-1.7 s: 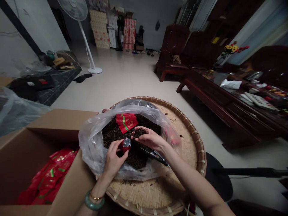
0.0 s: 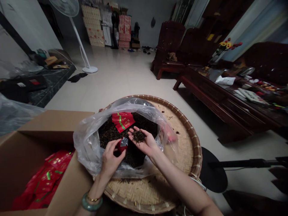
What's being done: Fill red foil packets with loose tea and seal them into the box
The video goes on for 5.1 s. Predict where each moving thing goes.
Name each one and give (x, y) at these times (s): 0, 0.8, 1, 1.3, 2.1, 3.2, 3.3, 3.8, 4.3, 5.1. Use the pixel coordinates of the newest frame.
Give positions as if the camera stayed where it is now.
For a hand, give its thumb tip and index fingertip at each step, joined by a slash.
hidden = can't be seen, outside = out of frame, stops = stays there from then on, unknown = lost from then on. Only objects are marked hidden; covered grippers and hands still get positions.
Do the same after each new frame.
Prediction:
handful of loose tea leaves: (139, 136) (139, 138) (134, 140) (132, 140) hidden hidden hidden hidden hidden hidden
right hand: (139, 130)/(135, 127) (141, 131)/(135, 131) (138, 138)/(131, 133) (132, 150)/(125, 138) (133, 145)/(126, 144) (125, 155)/(126, 148) (126, 154)/(125, 148) (126, 148)/(122, 146) (127, 140)/(122, 141) (128, 151)/(126, 150)

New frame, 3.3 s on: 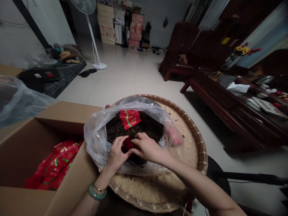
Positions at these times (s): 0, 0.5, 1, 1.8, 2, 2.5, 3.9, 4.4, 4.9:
red foil packet: (128, 144) (128, 145) (129, 144) (129, 146) (129, 145) (129, 146) (143, 155) (144, 154) (140, 158)
left hand: (131, 148)/(129, 136) (130, 147)/(130, 137) (129, 148)/(129, 138) (130, 148)/(130, 138) (130, 148)/(130, 138) (132, 149)/(130, 136) (147, 167)/(145, 155) (151, 164)/(146, 153) (145, 162)/(146, 157)
right hand: (132, 150)/(132, 144) (133, 144)/(129, 142) (135, 136)/(129, 137) (135, 148)/(133, 147) (136, 144)/(133, 144) (135, 149)/(132, 148) (140, 150)/(146, 155) (146, 147)/(152, 152) (149, 168)/(144, 166)

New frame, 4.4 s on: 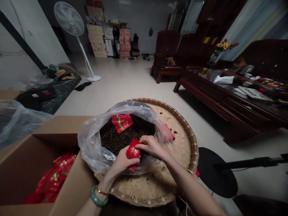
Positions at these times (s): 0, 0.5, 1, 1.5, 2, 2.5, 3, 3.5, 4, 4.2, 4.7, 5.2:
red foil packet: (134, 152) (129, 156) (131, 160) (130, 154) (128, 151) (131, 155) (130, 152) (127, 155) (131, 158) (130, 156) (130, 154) (130, 157)
left hand: (140, 160)/(137, 151) (135, 160)/(137, 155) (133, 161)/(137, 156) (136, 156)/(135, 149) (133, 154)/(133, 148) (133, 155)/(134, 153) (132, 152)/(132, 148) (128, 145)/(128, 147) (130, 146)/(129, 149) (129, 145)/(128, 149) (127, 144)/(126, 147) (133, 147)/(133, 146)
right hand: (136, 146)/(141, 149) (134, 161)/(131, 161) (141, 161)/(140, 162) (137, 151)/(137, 153) (133, 148)/(133, 149) (135, 145)/(135, 147) (136, 143)/(134, 142) (132, 149)/(135, 152) (133, 154)/(139, 155) (133, 150)/(140, 152) (132, 145)/(135, 141) (131, 146)/(134, 148)

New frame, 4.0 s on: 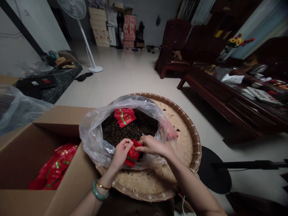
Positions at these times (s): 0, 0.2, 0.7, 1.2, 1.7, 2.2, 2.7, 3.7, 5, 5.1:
black handheld heat sealer: hidden hidden hidden hidden (147, 142) (142, 142) (143, 142) (143, 141) (152, 143) (153, 145)
left hand: (133, 142)/(132, 145) (133, 141)/(131, 144) (131, 139)/(129, 142) (137, 143)/(135, 142) (140, 147)/(138, 143) (142, 152)/(139, 148) (140, 151)/(140, 148) (127, 137)/(139, 145) (128, 139)/(140, 147) (129, 140)/(141, 147)
right hand: (135, 149)/(142, 152) (136, 146)/(143, 148) (136, 141)/(138, 137) (134, 142)/(137, 144) (150, 150)/(148, 139) (147, 149)/(144, 142) (145, 147)/(142, 143) (146, 146)/(144, 141) (153, 142)/(151, 138) (150, 138)/(147, 136)

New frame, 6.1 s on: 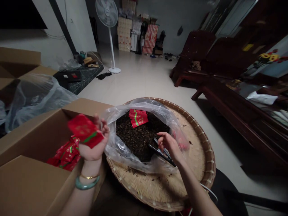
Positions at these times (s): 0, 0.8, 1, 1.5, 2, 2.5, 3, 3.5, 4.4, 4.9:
red foil packet: (139, 118) (141, 119) (142, 119) (150, 143) (149, 144) (149, 146) (147, 140) (146, 147) (132, 137) (131, 136)
left hand: (86, 127)/(95, 119) (142, 124)/(142, 118) (142, 125)/(141, 124) (151, 144)/(149, 142) (150, 146)/(148, 143) (148, 146)/(146, 144) (144, 139)/(144, 135) (141, 137)/(144, 139) (134, 138)/(132, 131) (132, 138)/(131, 131)
right hand: (163, 135)/(157, 136) (149, 156)/(145, 157) (152, 149)/(150, 146) (155, 136)/(154, 127) (157, 140)/(153, 131) (154, 139)/(154, 138) (151, 144)/(149, 141) (151, 145)/(142, 147) (148, 141)/(142, 132) (144, 141)/(141, 132)

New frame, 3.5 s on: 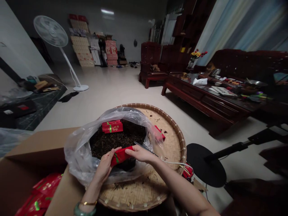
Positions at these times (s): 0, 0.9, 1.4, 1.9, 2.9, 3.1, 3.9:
red foil packet: (122, 155) (108, 151) (107, 151) (108, 151) (110, 151) (111, 151) (115, 151)
handful of loose tea leaves: hidden hidden hidden (120, 144) (125, 140) (125, 140) (118, 143)
left hand: (115, 148)/(121, 148) (110, 152)/(107, 146) (109, 153)/(106, 146) (110, 153)/(107, 146) (111, 153)/(109, 147) (112, 153)/(111, 146) (117, 154)/(115, 146)
right hand: (124, 151)/(120, 157) (127, 149)/(119, 142) (125, 149)/(119, 143) (121, 149)/(116, 143) (127, 133)/(123, 133) (127, 134)/(122, 133) (123, 132)/(116, 135)

